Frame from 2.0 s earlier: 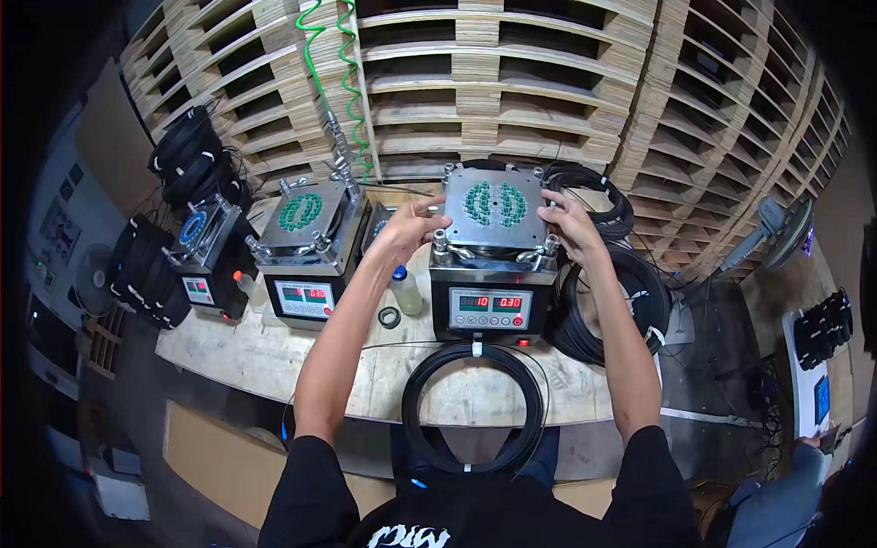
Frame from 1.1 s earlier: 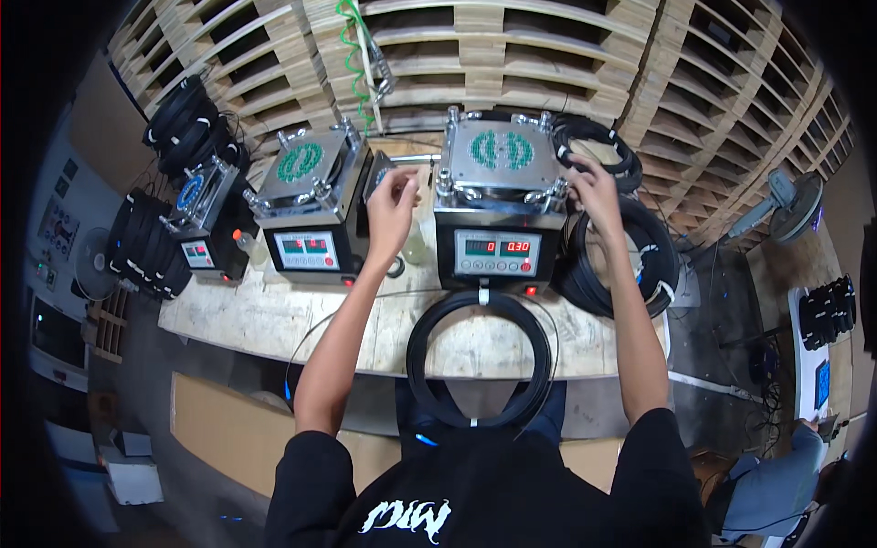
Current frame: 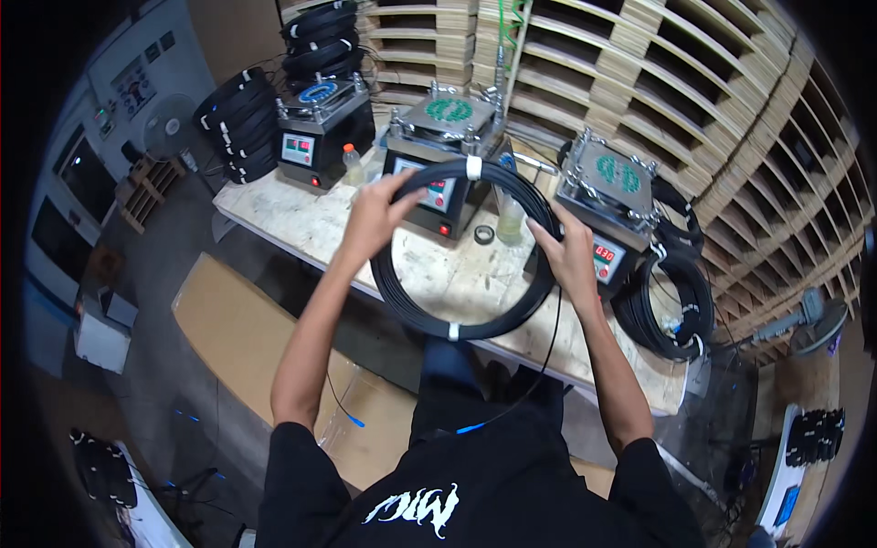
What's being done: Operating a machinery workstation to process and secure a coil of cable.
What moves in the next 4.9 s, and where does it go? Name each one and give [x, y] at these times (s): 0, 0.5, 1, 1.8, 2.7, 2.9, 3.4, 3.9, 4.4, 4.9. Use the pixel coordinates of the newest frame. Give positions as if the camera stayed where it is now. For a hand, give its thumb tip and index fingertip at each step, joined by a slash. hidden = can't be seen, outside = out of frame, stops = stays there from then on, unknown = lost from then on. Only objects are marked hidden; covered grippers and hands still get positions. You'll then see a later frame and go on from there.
black cable coil with blue connectors: [463, 249] [413, 137] [413, 124] [399, 141] [366, 83] [365, 86] [354, 75] [396, 113] [407, 124] [422, 138]
left hand: [423, 194]/[414, 175] [395, 113]/[389, 104] [400, 111]/[407, 110] [318, 239]/[322, 232] [390, 83]/[402, 80] [374, 82]/[388, 77] [361, 116]/[368, 122] [341, 123]/[342, 119] [348, 78]/[346, 79] [417, 79]/[427, 84]
right hand: [532, 224]/[547, 204] [479, 132]/[494, 121] [491, 137]/[508, 134] [455, 284]/[457, 275] [532, 71]/[542, 48] [514, 117]/[517, 111] [476, 103]/[477, 104] [569, 173]/[569, 177] [584, 145]/[593, 151] [534, 111]/[536, 112]

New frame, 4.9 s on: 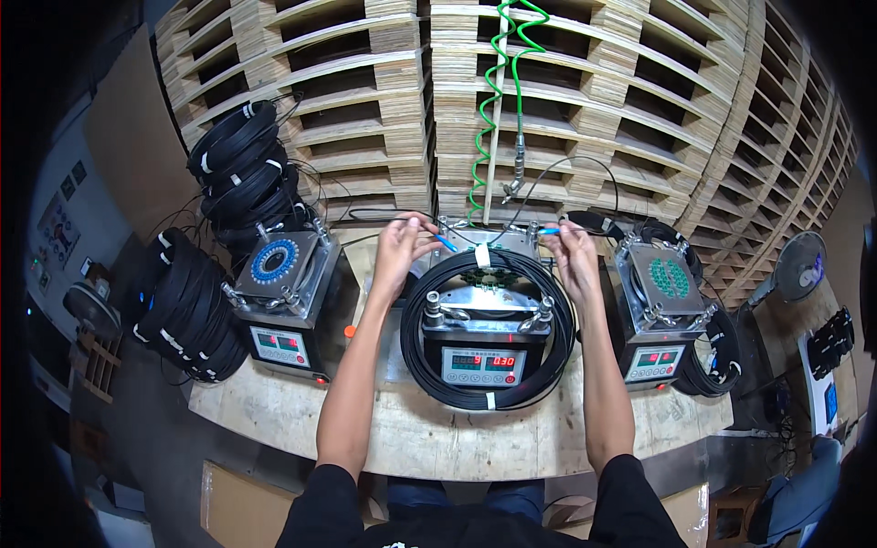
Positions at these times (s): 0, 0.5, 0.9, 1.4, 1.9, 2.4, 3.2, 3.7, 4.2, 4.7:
left hand: [415, 217]/[426, 219] [402, 207]/[415, 213] [479, 223]/[485, 219] [492, 232]/[494, 231] [483, 213]/[485, 217] [504, 194]/[501, 175] [500, 183]/[500, 195] [496, 200]/[499, 209] [497, 225]/[501, 222] [481, 217]/[475, 224]
right hand: [565, 225]/[562, 222] [523, 239]/[521, 238] [506, 236]/[502, 239] [539, 246]/[530, 242] [588, 243]/[587, 240] [581, 164]/[572, 173] [563, 140]/[561, 125] [498, 219]/[492, 210] [493, 233]/[492, 227] [509, 232]/[507, 232]

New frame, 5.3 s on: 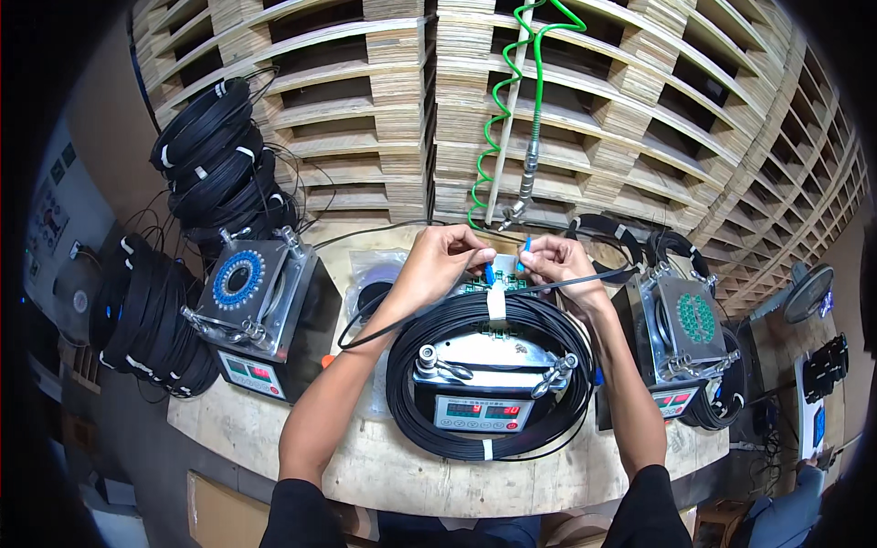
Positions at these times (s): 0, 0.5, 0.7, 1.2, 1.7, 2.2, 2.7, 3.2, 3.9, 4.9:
left hand: [494, 252]/[487, 257] [490, 247]/[487, 252] [487, 249]/[482, 254] [492, 257]/[481, 257] [494, 252]/[480, 252] [505, 251]/[484, 254] [501, 262]/[491, 257] [491, 270]/[493, 252] [385, 342]/[393, 320] [450, 215]/[466, 212]
right hand: [523, 256]/[526, 259] [507, 273]/[528, 271] [505, 274]/[529, 273] [506, 282]/[523, 278] [495, 279]/[513, 257] [491, 277]/[499, 262] [496, 279]/[503, 263] [528, 275]/[525, 251] [565, 269]/[567, 275] [550, 222]/[539, 236]

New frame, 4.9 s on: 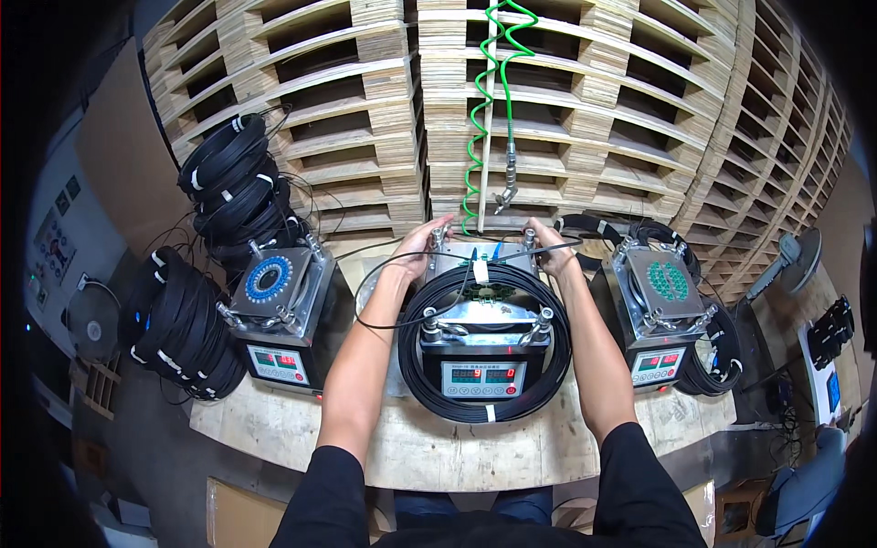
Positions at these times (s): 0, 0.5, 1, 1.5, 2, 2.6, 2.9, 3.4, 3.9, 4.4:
left hand: [442, 219]/[455, 217] [440, 223]/[450, 218] [427, 223]/[436, 220] [443, 223]/[451, 218] [437, 218]/[445, 223] [420, 219]/[428, 227] [420, 220]/[429, 226] [438, 244]/[436, 238] [472, 337]/[454, 328] [428, 345]/[424, 330]
right hand: [527, 218]/[520, 231] [537, 224]/[529, 229] [536, 222]/[515, 224] [547, 226]/[533, 233] [536, 222]/[524, 231] [542, 227]/[523, 238] [547, 227]/[527, 238] [555, 238]/[547, 252] [571, 302]/[566, 297] [537, 347]/[544, 331]

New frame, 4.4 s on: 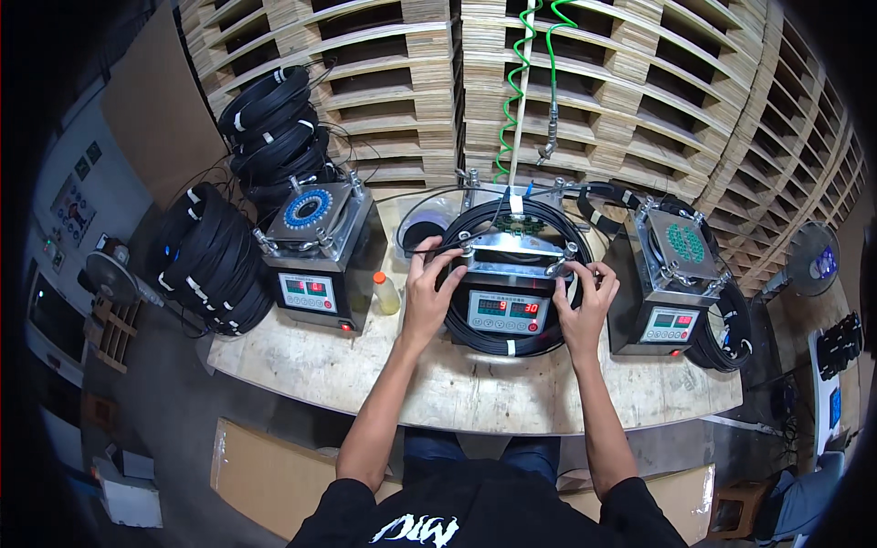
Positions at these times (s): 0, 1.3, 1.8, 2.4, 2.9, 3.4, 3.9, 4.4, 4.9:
left hand: [461, 268]/[459, 256] [449, 257]/[444, 259] [446, 261]/[443, 260] stops
right hand: [563, 283]/[570, 267] [586, 271]/[592, 270] [589, 265]/[601, 259] [581, 270]/[595, 275] [580, 274]/[592, 278] [509, 362]/[535, 321] [508, 362]/[527, 324] [510, 370]/[521, 338] [584, 270]/[593, 268]

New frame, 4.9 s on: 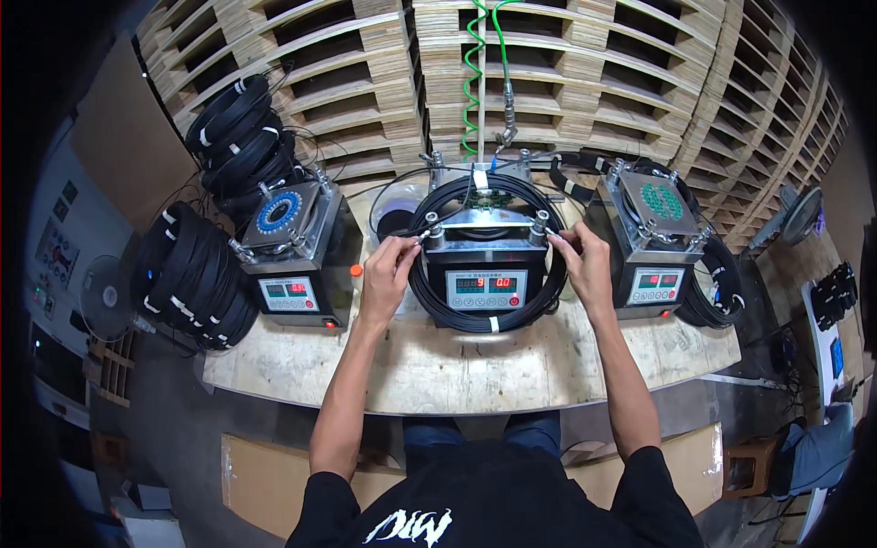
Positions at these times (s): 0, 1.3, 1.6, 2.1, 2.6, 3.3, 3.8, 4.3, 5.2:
left hand: [416, 247]/[413, 242] [405, 149]/[407, 146] [428, 195]/[431, 202] [438, 176]/[438, 176] [432, 184]/[435, 182] [409, 276]/[406, 258] [415, 288]/[404, 266] [376, 245]/[379, 234] [433, 178]/[440, 173]
right hand: [556, 237]/[565, 234] [553, 172]/[539, 173] [540, 192]/[529, 196] [535, 169]/[522, 172] [565, 205]/[556, 202] [566, 282]/[563, 277] [569, 247]/[569, 237] [568, 203]/[560, 201] [533, 154]/[521, 170]

